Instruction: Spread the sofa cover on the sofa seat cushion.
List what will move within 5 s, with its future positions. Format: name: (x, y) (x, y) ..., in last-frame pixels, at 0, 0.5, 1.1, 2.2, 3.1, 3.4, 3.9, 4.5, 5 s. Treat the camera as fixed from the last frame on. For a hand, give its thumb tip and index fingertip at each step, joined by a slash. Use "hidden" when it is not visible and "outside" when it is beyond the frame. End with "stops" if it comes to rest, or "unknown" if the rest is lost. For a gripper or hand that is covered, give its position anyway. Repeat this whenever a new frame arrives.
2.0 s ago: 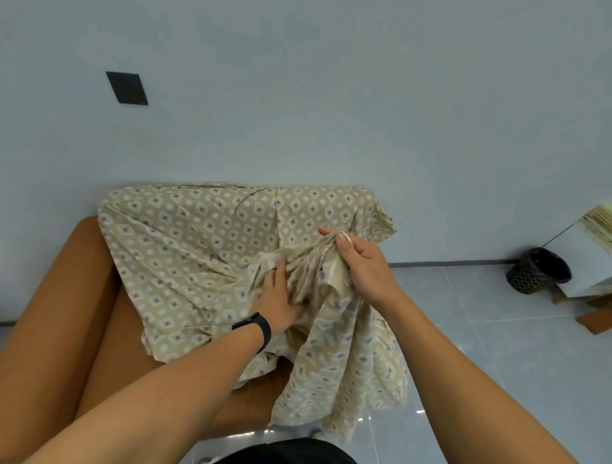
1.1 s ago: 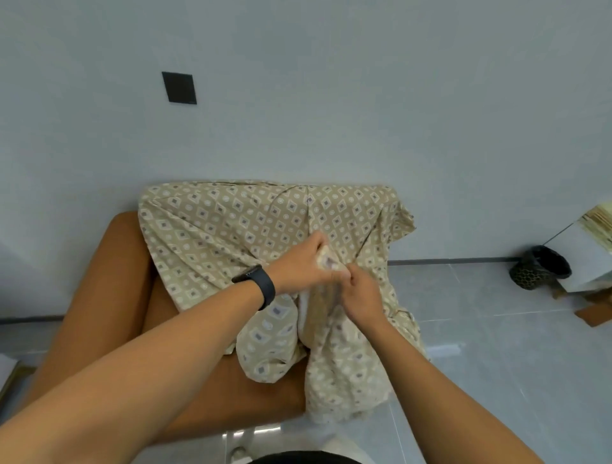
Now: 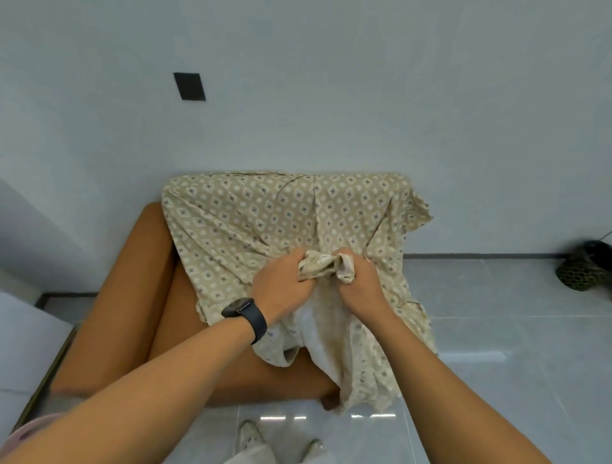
beige diamond-patterned sofa cover: (311, 254) (308, 269) (271, 266) (244, 255) (263, 278) (261, 280) (244, 276) (239, 265) (195, 271)
left hand: (315, 274)/(309, 274) (221, 294)/(233, 289) (248, 264)/(249, 276) (255, 294)/(256, 287) (188, 263)/(211, 252) (222, 285)/(224, 275) (151, 269)/(156, 264) (157, 229)/(151, 244) (127, 276)/(131, 246)
right hand: (338, 272)/(331, 273) (381, 257)/(379, 260) (253, 291)/(246, 294) (241, 258)/(234, 259) (303, 287)/(316, 274) (225, 308)/(219, 307) (277, 257)/(262, 252) (181, 288)/(196, 260) (140, 249)/(138, 268)

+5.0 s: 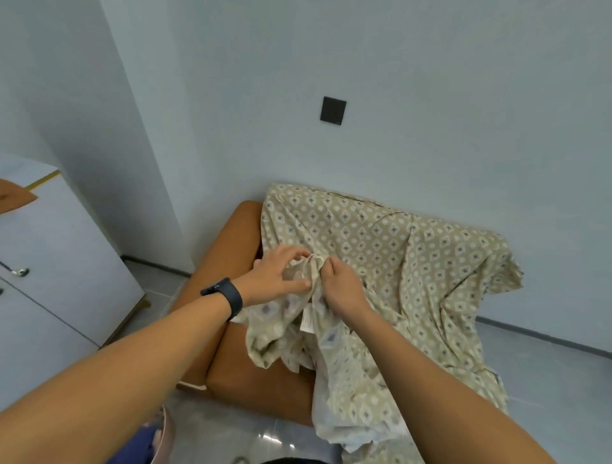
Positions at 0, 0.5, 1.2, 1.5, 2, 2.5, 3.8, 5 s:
beige diamond-patterned sofa cover: (378, 297) (386, 274) (362, 270) (350, 268) (316, 264) (307, 268) (322, 277) (303, 277)
left hand: (313, 283)/(311, 254) (236, 266)/(243, 269) (263, 243)/(269, 250) (258, 283)/(258, 314) (234, 298)/(235, 301) (221, 312)/(218, 322) (220, 319)/(219, 327) (179, 320)/(179, 329)
right hand: (325, 260)/(323, 278) (325, 251)/(324, 251) (272, 270)/(269, 270) (259, 277)/(251, 273) (236, 327)/(231, 322) (231, 310)/(230, 317) (241, 313)/(249, 314) (231, 346)/(227, 347)

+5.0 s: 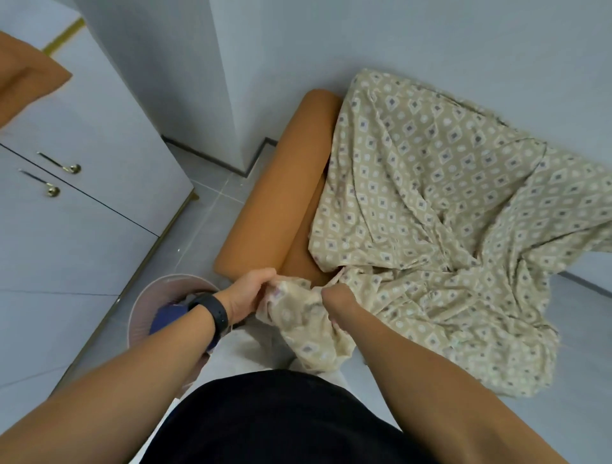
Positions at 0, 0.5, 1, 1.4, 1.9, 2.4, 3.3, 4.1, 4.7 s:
beige diamond-patterned sofa cover: (440, 249) (422, 237) (418, 235) (429, 237) (439, 240) (438, 237) (450, 229) (420, 219) (426, 225)
left hand: (284, 281)/(285, 292) (300, 260)/(298, 263) (280, 226)/(288, 249) (303, 260)/(300, 269) (301, 245)/(310, 247) (302, 256)/(307, 264) (326, 233)/(330, 240) (287, 214)/(288, 216) (292, 189)/(296, 196)
right hand: (325, 298)/(325, 303) (301, 269)/(307, 288) (299, 218)/(305, 230) (292, 273)/(312, 280) (321, 246)/(324, 276) (314, 251)/(319, 259) (308, 219)/(328, 233) (322, 189)/(305, 200) (337, 218)/(349, 229)

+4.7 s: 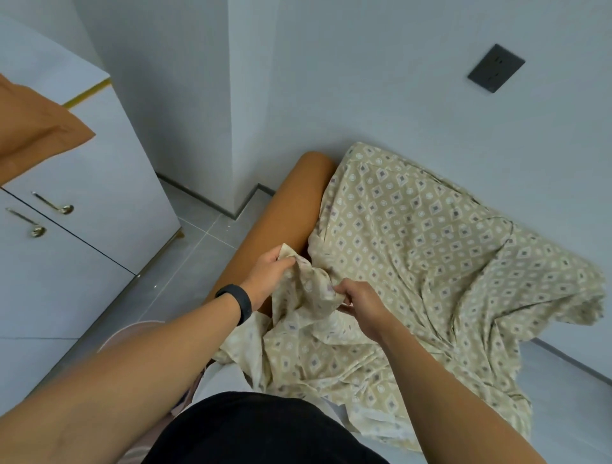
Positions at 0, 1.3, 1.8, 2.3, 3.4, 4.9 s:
beige diamond-patterned sofa cover: (421, 306) (277, 276) (339, 260) (321, 272) (305, 266) (309, 278)
left hand: (294, 257)/(297, 264) (121, 240)/(103, 236) (210, 317)/(202, 304) (202, 347)/(203, 347) (177, 347)/(167, 342) (166, 346)/(156, 354)
right hand: (336, 290)/(347, 301) (223, 199)/(228, 205) (233, 270)/(231, 270) (217, 316)/(216, 323) (220, 296)/(222, 302) (229, 325)/(235, 303)

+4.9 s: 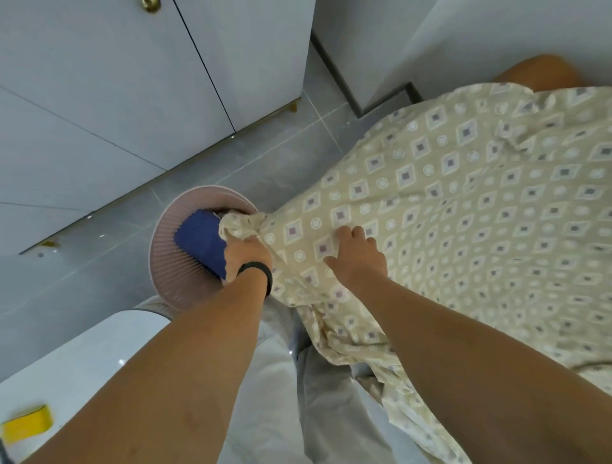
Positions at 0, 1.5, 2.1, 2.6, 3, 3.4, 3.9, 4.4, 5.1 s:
beige diamond-patterned sofa cover: (469, 258) (457, 204) (469, 225) (473, 237) (465, 240) (517, 220) (500, 201) (525, 186) (526, 174)
left hand: (248, 237)/(234, 237) (261, 251)/(242, 245) (274, 229)/(268, 233) (290, 238)/(295, 234) (272, 250)/(261, 250) (363, 191)/(353, 172) (453, 176)/(433, 125) (454, 176)/(429, 132) (451, 178)/(428, 134)
right hand: (327, 254)/(344, 231) (387, 176)/(387, 176) (376, 180)/(378, 186) (363, 209)/(368, 200) (350, 217)/(361, 195) (417, 177)/(419, 163) (516, 90)/(511, 81) (518, 110)/(515, 101) (590, 4)/outside

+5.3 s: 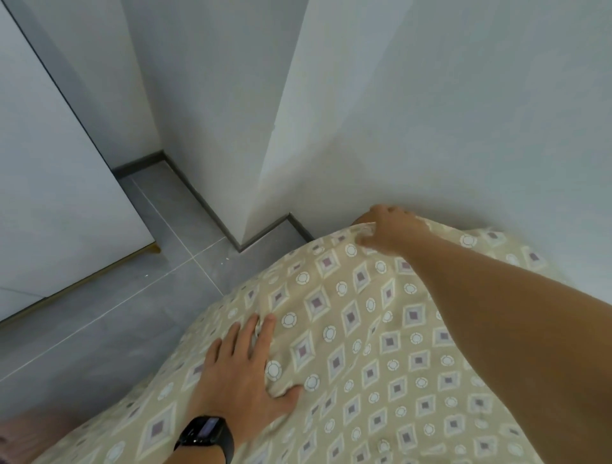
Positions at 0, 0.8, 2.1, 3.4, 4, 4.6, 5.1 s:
beige diamond-patterned sofa cover: (392, 364) (395, 390) (375, 395) outside outside (523, 455) (481, 415)
left hand: (301, 388)/(268, 317) (302, 386)/(271, 317) (303, 383)/(271, 313) (399, 382)/(389, 385) (396, 428)/(386, 396) (412, 288)/(372, 240) (390, 268)/(373, 273)
right hand: (358, 241)/(373, 216) (381, 254)/(384, 257) (337, 258)/(342, 266) (450, 394)/(429, 391) (418, 377)/(410, 361) (482, 259)/(522, 257) (497, 276)/(469, 274)

